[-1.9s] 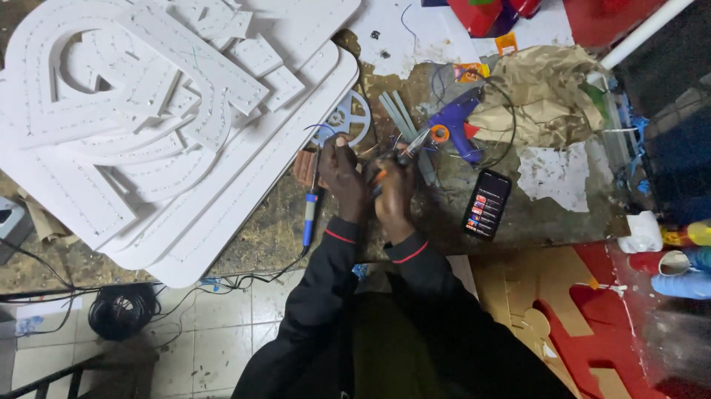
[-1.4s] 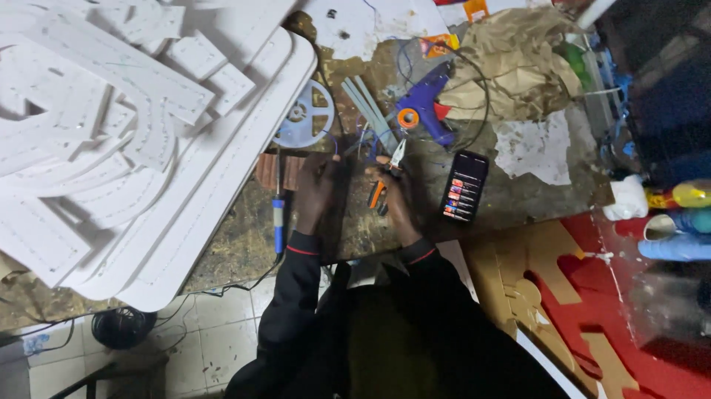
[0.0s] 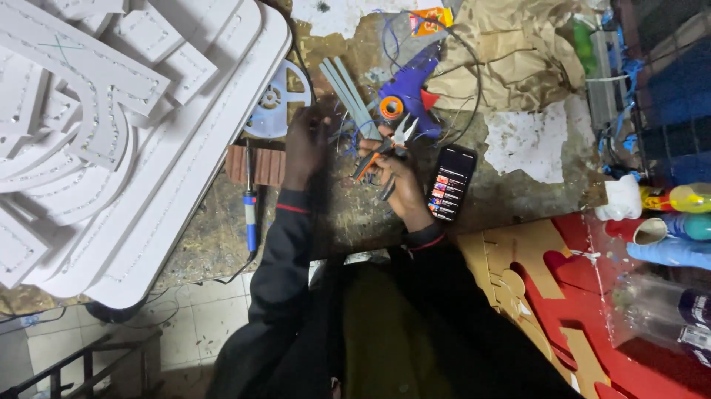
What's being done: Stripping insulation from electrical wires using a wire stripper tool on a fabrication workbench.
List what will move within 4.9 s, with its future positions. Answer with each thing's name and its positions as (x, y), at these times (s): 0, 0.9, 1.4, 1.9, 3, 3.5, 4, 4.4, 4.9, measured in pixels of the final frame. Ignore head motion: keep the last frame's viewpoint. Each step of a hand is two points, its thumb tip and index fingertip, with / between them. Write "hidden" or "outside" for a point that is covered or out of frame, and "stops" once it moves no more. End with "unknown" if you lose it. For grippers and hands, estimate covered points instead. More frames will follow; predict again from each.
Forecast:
orange-handled pliers: (387, 150) (365, 158) (352, 164) (333, 206) (319, 201) (304, 205) (345, 190) (343, 181) (343, 163)
thin blue wire: (337, 131) (329, 155) (329, 172) (313, 206) (285, 211) (257, 181) (228, 133) (252, 142) (313, 147)
left hand: (328, 116)/(325, 114) (329, 158)/(329, 155) (330, 181)/(334, 176) (315, 219)/(324, 215) (288, 217)/(300, 224) (263, 186)/(283, 188) (248, 147)/(262, 150) (252, 152)/(270, 155) (300, 162)/(303, 164)
right hand: (376, 156)/(372, 144) (343, 162)/(346, 152) (341, 175)/(341, 158) (322, 191)/(319, 181) (308, 201)/(309, 191) (282, 218)/(281, 208) (338, 170)/(349, 174) (337, 173)/(332, 155) (332, 173)/(333, 143)

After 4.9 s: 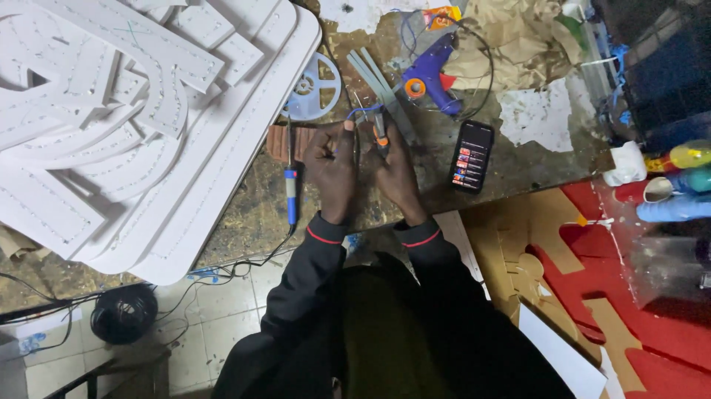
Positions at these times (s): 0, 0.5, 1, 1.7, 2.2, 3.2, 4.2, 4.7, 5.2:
orange-handled pliers: (380, 133) (384, 121) (380, 132) (369, 132) (362, 127) (379, 130) (392, 135) (397, 136) (385, 127)
thin blue wire: (361, 110) (384, 112) (371, 148) (346, 97) (342, 101) (346, 129) (359, 125) (283, 64) (325, 89)
left hand: (349, 125)/(351, 127) (376, 129)/(378, 132) (345, 137)/(348, 127) (343, 96)/(351, 102) (328, 99)/(337, 103) (325, 104)/(330, 113) (332, 78)/(339, 84) (298, 70)/(303, 77) (331, 90)/(336, 96)
right hand: (369, 144)/(371, 114) (378, 131)/(381, 114) (362, 140)/(363, 129) (355, 153)/(351, 121) (346, 144)/(348, 142) (356, 134)/(360, 126) (371, 141)/(376, 137) (380, 137)/(378, 132) (364, 130)/(361, 127)

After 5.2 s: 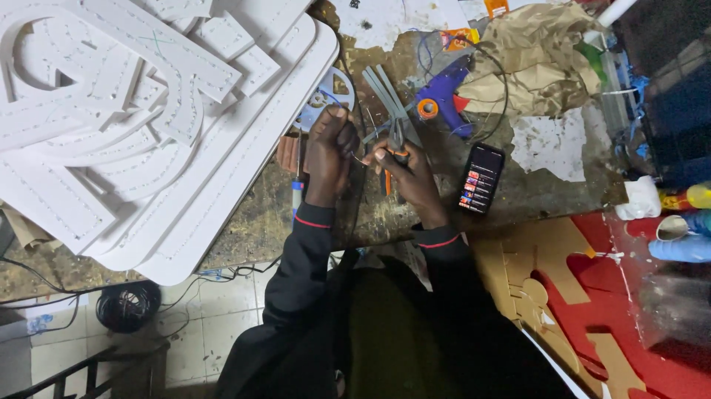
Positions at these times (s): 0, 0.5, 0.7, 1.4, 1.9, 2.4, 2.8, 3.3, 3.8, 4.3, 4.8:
orange-handled pliers: (396, 149) (397, 161) (410, 166) (424, 56) (450, 135) (454, 146) (450, 153) (417, 169) (405, 172) (397, 171) (403, 179)
thin blue wire: (339, 107) (364, 144) (379, 152) outside hidden hidden hidden hidden hidden hidden hidden
thin wire with copper core: hidden hidden hidden hidden hidden hidden (396, 101) (393, 120) (374, 160) (388, 173) (390, 182)
left hand: (344, 110)/(348, 117) (358, 118)/(365, 122) (370, 122)/(379, 126) (375, 132)/(381, 123) (381, 123)/(382, 119) (383, 118)/(378, 119) (378, 85)/(381, 92) (366, 102)/(367, 107) (362, 147)/(362, 144) (392, 178)/(392, 173) (394, 184)/(395, 184)
right hand: (374, 151)/(372, 147) (374, 172)/(377, 161) (389, 175)/(391, 165) (412, 41)/(408, 33) (453, 119)/(442, 122) (442, 145)/(442, 132) (435, 154)/(434, 138) (421, 156)/(407, 147) (387, 181)/(386, 159) (379, 174)/(391, 152) (384, 170)/(400, 158)

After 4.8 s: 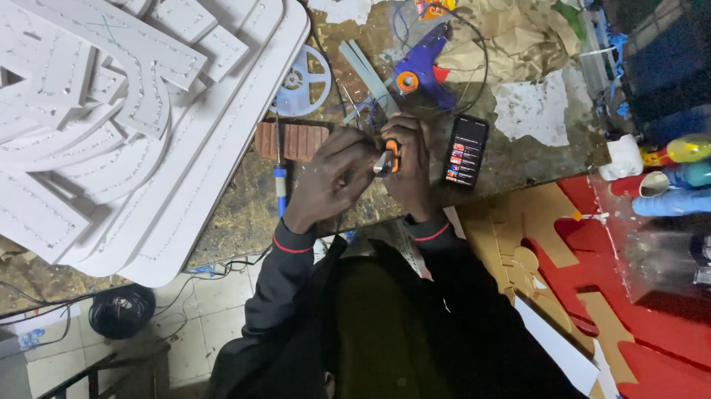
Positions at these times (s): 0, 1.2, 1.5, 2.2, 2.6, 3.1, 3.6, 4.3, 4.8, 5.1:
orange-handled pliers: (388, 158) (387, 145) (394, 152) (372, 174) (461, 160) (539, 118) (448, 147) (448, 163) (403, 125) (396, 118)
thin wire with copper core: (373, 162) (359, 155) (341, 160) (340, 166) (419, 145) (531, 117) (519, 109) stops
blue wire piece: hidden hidden hidden hidden hidden hidden hidden (408, 135) (375, 105) (359, 107)
left hand: (378, 164)/(379, 163) (349, 150)/(348, 147) (299, 129)/(303, 126) (314, 131)/(315, 132) (398, 124)/(396, 110) (374, 124)/(373, 119) (388, 124)/(386, 122) (407, 122)/(400, 120) (372, 88)/(371, 88) (344, 74)/(343, 75)
right hand: (368, 151)/(383, 136) (370, 144)/(372, 132) (370, 156)/(370, 155) (350, 180)/(355, 176) (432, 157)/(440, 153) (524, 127)/(529, 115) (433, 148)/(432, 143) (434, 156)/(436, 149) (382, 119)/(385, 108) (377, 117)/(377, 111)

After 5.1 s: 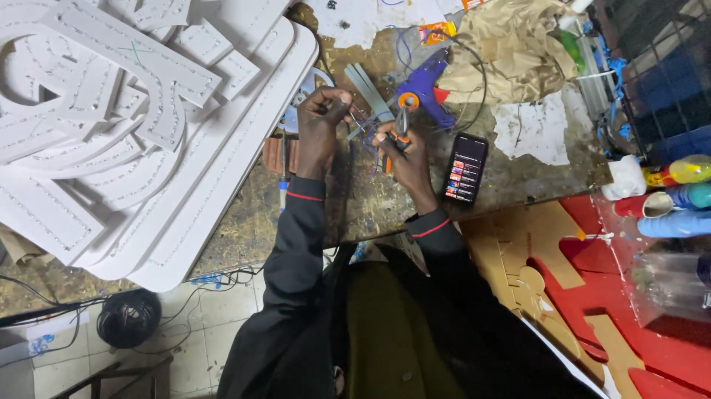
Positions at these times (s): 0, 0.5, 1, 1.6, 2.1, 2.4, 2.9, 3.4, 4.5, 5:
orange-handled pliers: (398, 135) (406, 147) (381, 142) (379, 124) (382, 144) (392, 147) (415, 150) (423, 158) (406, 167) (384, 142)
blue wire piece: (362, 124) (314, 94) (309, 108) (348, 135) (369, 139) (379, 143) (404, 142) (400, 132) (359, 122) (369, 125)
left hand: (349, 93)/(348, 94) (294, 76)/(299, 78) (297, 104)/(304, 95) (337, 129)/(334, 122) (370, 147)/(374, 142) (382, 152)/(388, 145) (410, 146)/(396, 148) (409, 137)/(408, 140) (345, 114)/(356, 119) (358, 133)/(355, 146)
right hand: (380, 134)/(380, 128) (402, 132)/(402, 124) (389, 129)/(389, 125) (360, 133)/(362, 113) (367, 138)/(377, 125) (385, 139)/(391, 130) (409, 147)/(418, 143) (401, 164)/(407, 147) (403, 154)/(393, 149) (370, 152)/(373, 125)

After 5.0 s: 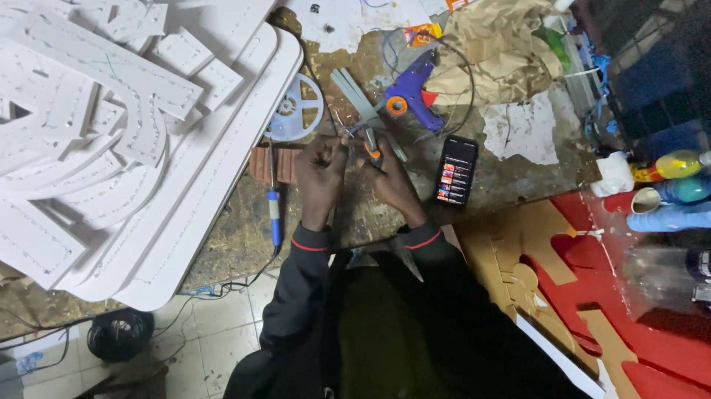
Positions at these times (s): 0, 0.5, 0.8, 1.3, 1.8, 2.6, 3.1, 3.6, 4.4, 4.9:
orange-handled pliers: (372, 149) (367, 135) (362, 135) (360, 139) (364, 139) (359, 148) (358, 149) (356, 151) (354, 148) (347, 158)
blue wire piece: (355, 133) (353, 138) (350, 139) (347, 147) (338, 143) (357, 141) (355, 144) (354, 148) (343, 147) (344, 133)
left hand: (345, 141)/(343, 154) (352, 152)/(347, 155) (353, 155)/(349, 155) (346, 159)/(343, 156) (333, 145)/(327, 141) (352, 143)/(349, 138) (352, 148)/(351, 147) (351, 150)/(350, 152) (339, 149)/(339, 145) (330, 129)/(344, 132)
right hand: (358, 159)/(360, 132) (360, 144)/(363, 115) (362, 148)/(362, 125) (358, 150)/(361, 135) (357, 149)/(364, 135) (349, 157)/(350, 145) (355, 164)/(355, 154) (355, 169)/(354, 150) (339, 162)/(340, 138) (339, 174)/(327, 145)

